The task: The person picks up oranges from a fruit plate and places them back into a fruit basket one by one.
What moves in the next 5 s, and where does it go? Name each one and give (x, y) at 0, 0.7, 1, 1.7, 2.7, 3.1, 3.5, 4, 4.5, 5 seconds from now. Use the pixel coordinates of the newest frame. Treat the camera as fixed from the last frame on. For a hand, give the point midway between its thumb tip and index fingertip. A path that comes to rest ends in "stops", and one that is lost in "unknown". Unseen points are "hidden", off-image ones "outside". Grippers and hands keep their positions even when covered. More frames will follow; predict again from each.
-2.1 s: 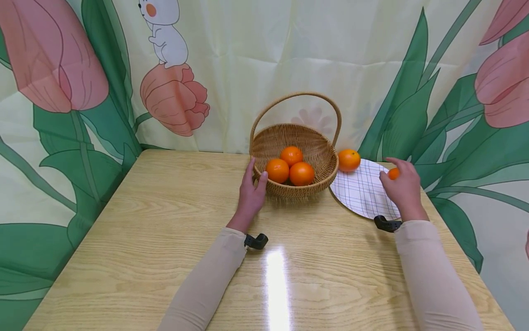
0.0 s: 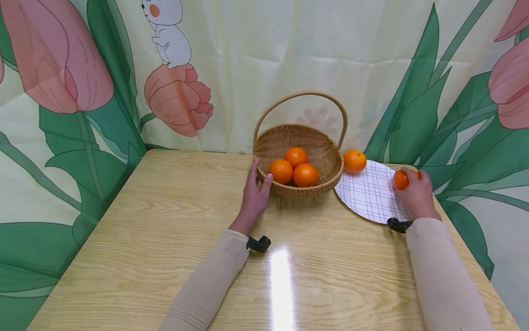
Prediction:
orange: (403, 180) (403, 180) (397, 178) (386, 176) (376, 172) (372, 169) (370, 167) (364, 164) (354, 162) (338, 164)
right hand: (403, 180) (401, 179) (397, 178) (388, 175) (378, 171) (375, 169) (372, 166) (366, 164) (357, 164) (341, 166)

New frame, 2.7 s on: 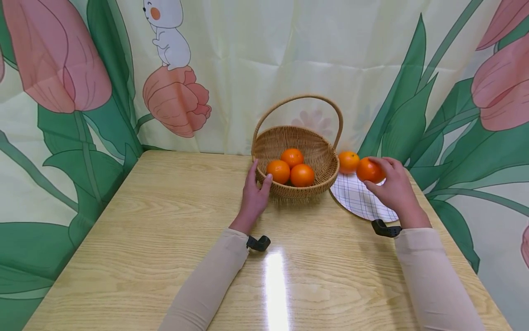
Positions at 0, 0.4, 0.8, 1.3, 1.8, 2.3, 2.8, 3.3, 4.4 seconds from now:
orange: (370, 171) (367, 168) (365, 166) (359, 163) (350, 161) (335, 163) (321, 165) (312, 169) (292, 180)
right hand: (372, 171) (369, 168) (366, 166) (361, 164) (353, 163) (337, 165) (322, 168) (311, 171) (305, 174)

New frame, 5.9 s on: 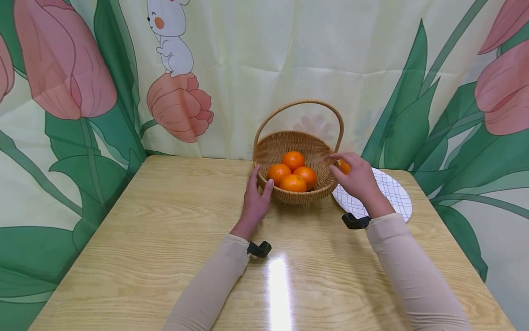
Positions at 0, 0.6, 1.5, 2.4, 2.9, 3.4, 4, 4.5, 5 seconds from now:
right hand: (334, 161) (349, 156) (353, 160) (350, 165) (350, 166) (349, 166) (352, 164) (357, 162) (358, 158)

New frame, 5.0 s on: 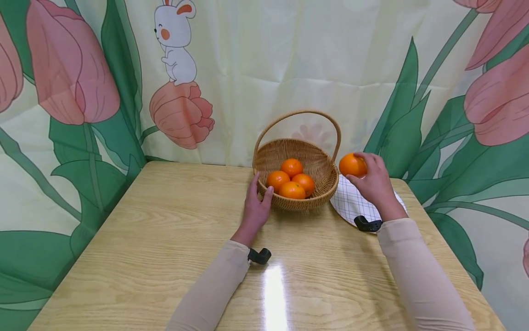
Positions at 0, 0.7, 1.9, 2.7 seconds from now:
orange: (353, 166) (345, 163) (313, 164) (300, 167)
right hand: (355, 165) (346, 162) (313, 163) (301, 165)

